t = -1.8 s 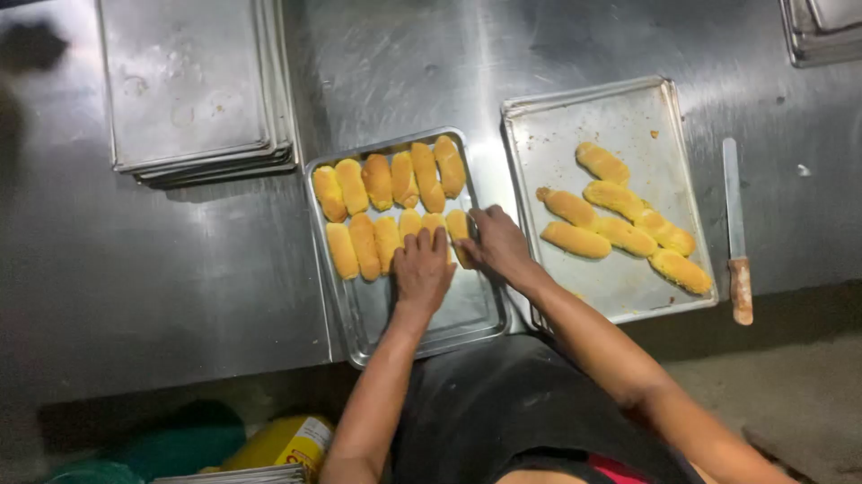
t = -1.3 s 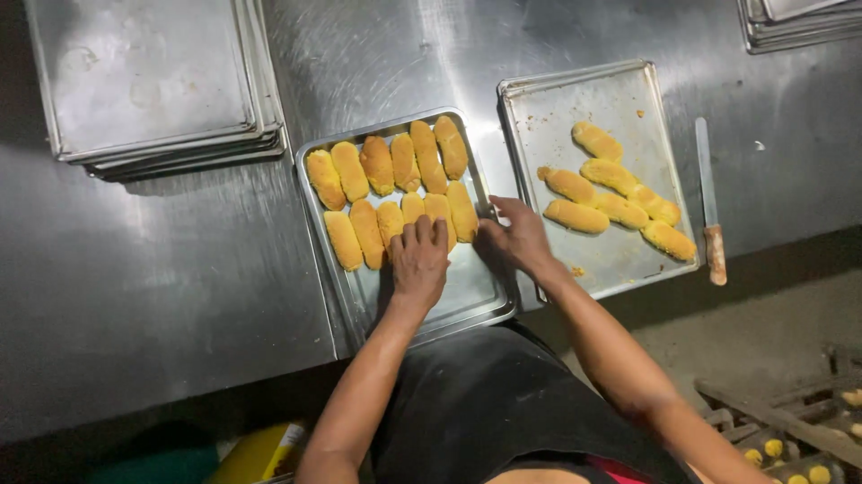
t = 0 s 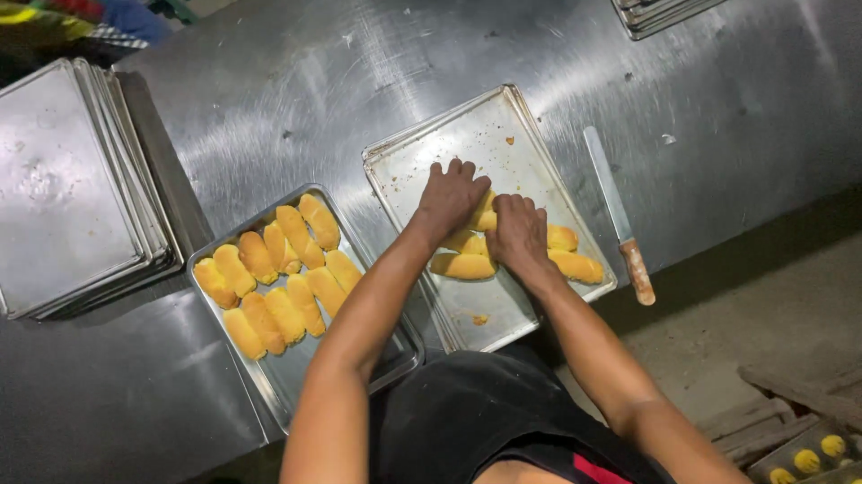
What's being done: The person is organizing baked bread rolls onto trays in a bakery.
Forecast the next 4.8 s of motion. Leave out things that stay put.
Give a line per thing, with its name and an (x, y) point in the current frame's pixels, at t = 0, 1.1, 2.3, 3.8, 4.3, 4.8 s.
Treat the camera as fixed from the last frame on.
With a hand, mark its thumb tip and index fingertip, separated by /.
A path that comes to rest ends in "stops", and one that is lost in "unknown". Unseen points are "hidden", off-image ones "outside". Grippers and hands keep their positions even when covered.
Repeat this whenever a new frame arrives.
golden bread roll: (461, 188) (264, 396) stops
golden bread roll: (490, 215) (279, 377) (290, 383) stops
golden bread roll: (458, 239) (458, 239) (457, 228) (312, 365) (300, 370) (315, 377)
golden bread roll: (479, 252) (479, 252) (525, 255) (328, 361) (333, 364) (337, 367)
golden bread roll: (463, 265) (463, 265) (463, 265) (463, 265) (463, 265) (500, 237)
golden bread roll: (575, 266) (575, 266) (575, 266) (575, 266) (583, 286) (601, 276)
left hand: (474, 196)/(478, 186) (284, 420)/(240, 391) (478, 240)/(481, 232) (296, 429)/(269, 407) (335, 385)/(316, 368) (498, 260)/(497, 244)
right hand: (491, 234)/(497, 207) (291, 393)/(287, 354) (508, 263)/(501, 240) (315, 385)/(321, 353) (522, 319)/(531, 301) (613, 291)/(612, 275)

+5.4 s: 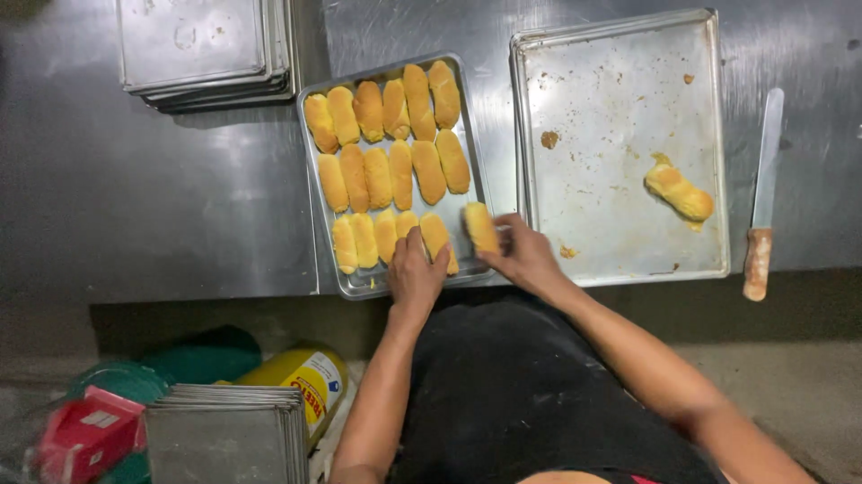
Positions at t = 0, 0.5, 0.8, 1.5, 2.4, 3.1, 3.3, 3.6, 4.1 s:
golden bread roll: (438, 242) (436, 238) (431, 225) (431, 225) (431, 225) (431, 225) (431, 225) hidden hidden
golden bread roll: (481, 229) (459, 231) (458, 223) (460, 221) (460, 221) (460, 221) hidden hidden hidden
golden bread roll: (679, 192) (673, 187) (669, 186) (686, 189) (488, 221) (478, 209) (478, 210) hidden hidden
left hand: (447, 247)/(418, 228) (449, 275)/(441, 248) (477, 262)/(467, 230) (399, 267)/(383, 248) (318, 269)/(305, 253) (355, 261)/(360, 232) (359, 263)/(367, 231) (380, 276)/(388, 229) (627, 363)/(658, 328)
right hand: (479, 255)/(494, 224) (679, 216)/(705, 184) (674, 216)/(689, 187) (672, 216)/(697, 197) (454, 253)/(472, 228) (411, 268)/(399, 216) (411, 274)/(402, 213) (418, 281)/(425, 224) (679, 390)/(734, 383)

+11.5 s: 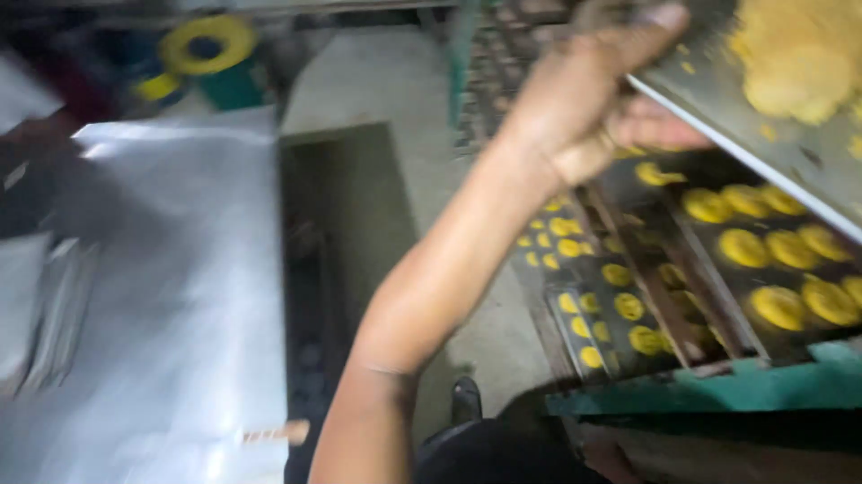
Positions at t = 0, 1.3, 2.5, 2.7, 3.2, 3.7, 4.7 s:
long knife with wooden handle: (242, 437) (242, 437) outside outside outside outside (269, 419)
flat metal baking tray of rolls: (781, 121) outside outside outside outside outside outside
left hand: (663, 21)/(677, 8) outside outside outside outside outside outside
right hand: (571, 439)/(568, 446) (369, 327)/(363, 318) (400, 444)/(368, 451) (409, 476)/outside outside (345, 463)/(311, 469) (334, 374)/(303, 379)

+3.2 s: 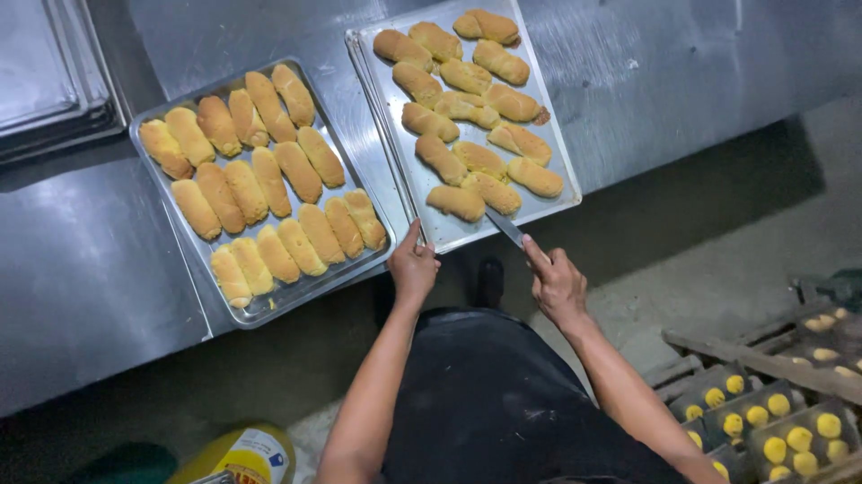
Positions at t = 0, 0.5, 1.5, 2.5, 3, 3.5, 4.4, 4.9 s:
long knife with wooden handle: (509, 230) (548, 214) (621, 171) (565, 37) (560, 30) (581, 32) (561, 113) (690, 55)
flat metal baking tray of rolls: (466, 121) (469, 121) (475, 126) (476, 125) (476, 123) (476, 124) (474, 116) (485, 113)
golden bread roll: (486, 27) (486, 27) (486, 27) (486, 27) (498, 9) (526, 1) outside outside
left hand: (431, 244)/(417, 219) (430, 246)/(415, 221) (434, 249)/(416, 225) (433, 255)/(412, 223) (434, 252)/(416, 219) (428, 253)/(412, 220) (431, 245)/(414, 213) (474, 213)/(448, 198)
right hand: (535, 267)/(523, 239) (556, 247)/(553, 220) (630, 207)/(625, 178) (593, 81)/(591, 58) (586, 62)/(577, 40) (595, 72)/(587, 54) (588, 134)/(571, 119) (737, 87)/(729, 75)

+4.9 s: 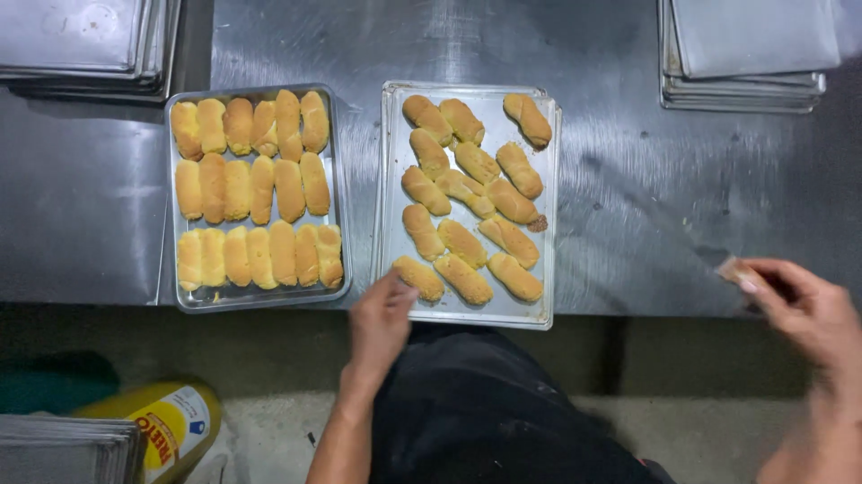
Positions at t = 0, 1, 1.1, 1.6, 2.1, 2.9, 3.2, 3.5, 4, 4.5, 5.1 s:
long knife with wooden handle: (680, 235) (373, 184) (381, 179) (396, 172) (392, 163) (393, 164) (369, 180) (341, 191) (355, 246) (352, 220) (520, 184)
flat metal baking tray of rolls: (467, 204) (476, 202) (473, 202) (482, 195) (483, 194) (477, 202) stops
left hand: (417, 292)/(402, 267) (371, 212)/(365, 185) (373, 208)/(372, 183) (381, 196)/(383, 173) (372, 188)/(377, 164) (376, 177)/(380, 156) (349, 197)/(358, 175) (309, 212)/(318, 192) (334, 276)/(337, 254) (311, 249)/(316, 233) (519, 242)/(509, 224)
right hand: (731, 281)/(731, 265) (543, 269)/(558, 234) (542, 270)/(557, 234) (541, 271)/(553, 239) (544, 270)/(553, 235) (545, 271)/(553, 235) (544, 267)/(552, 230) (544, 262)/(548, 228) (545, 265)/(550, 230) (544, 262)/(548, 228) (524, 277)/(544, 236)

